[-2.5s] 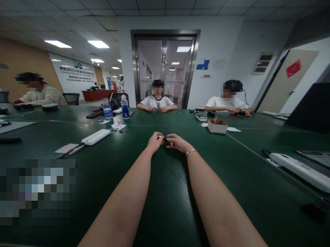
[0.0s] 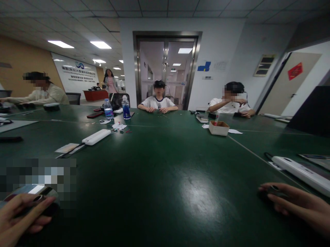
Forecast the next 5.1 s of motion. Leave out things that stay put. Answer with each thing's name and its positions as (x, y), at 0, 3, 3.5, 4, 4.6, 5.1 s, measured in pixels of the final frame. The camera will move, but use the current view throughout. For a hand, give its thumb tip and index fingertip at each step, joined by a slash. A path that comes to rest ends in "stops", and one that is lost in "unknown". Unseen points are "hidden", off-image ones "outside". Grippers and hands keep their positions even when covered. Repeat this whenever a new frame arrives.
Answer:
small black plastic piece: (273, 191) (169, 141) (169, 141) (169, 142) (174, 141) (167, 140)
right hand: (272, 195)/(260, 188) (167, 144)/(167, 143) (167, 144)/(167, 143) (167, 144)/(167, 143) (171, 145)/(169, 145) (166, 142)/(166, 140)

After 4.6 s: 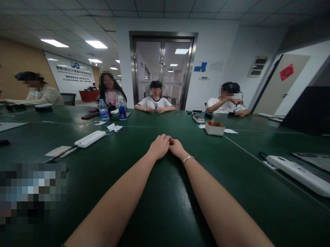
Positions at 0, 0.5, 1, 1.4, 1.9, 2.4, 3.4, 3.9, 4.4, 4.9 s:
small black plastic piece: (170, 142) (163, 141) stops
left hand: (169, 142)/(172, 140) (161, 139)/(163, 140) (161, 139)/(161, 138) (161, 139)/(161, 139) (162, 139)/(161, 138) (162, 140)/(161, 137) (162, 138)/(161, 139) stops
right hand: (167, 147)/(166, 146) (163, 143)/(163, 141) (164, 139)/(164, 136) stops

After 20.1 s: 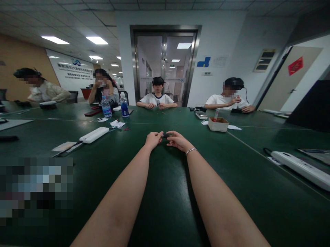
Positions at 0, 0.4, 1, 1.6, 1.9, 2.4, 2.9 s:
left hand: (164, 132)/(162, 138) (163, 135)/(162, 131) (162, 133)/(164, 133) (164, 135)/(163, 134) (163, 134)/(163, 134) (163, 133)/(162, 138) (167, 139)/(164, 138)

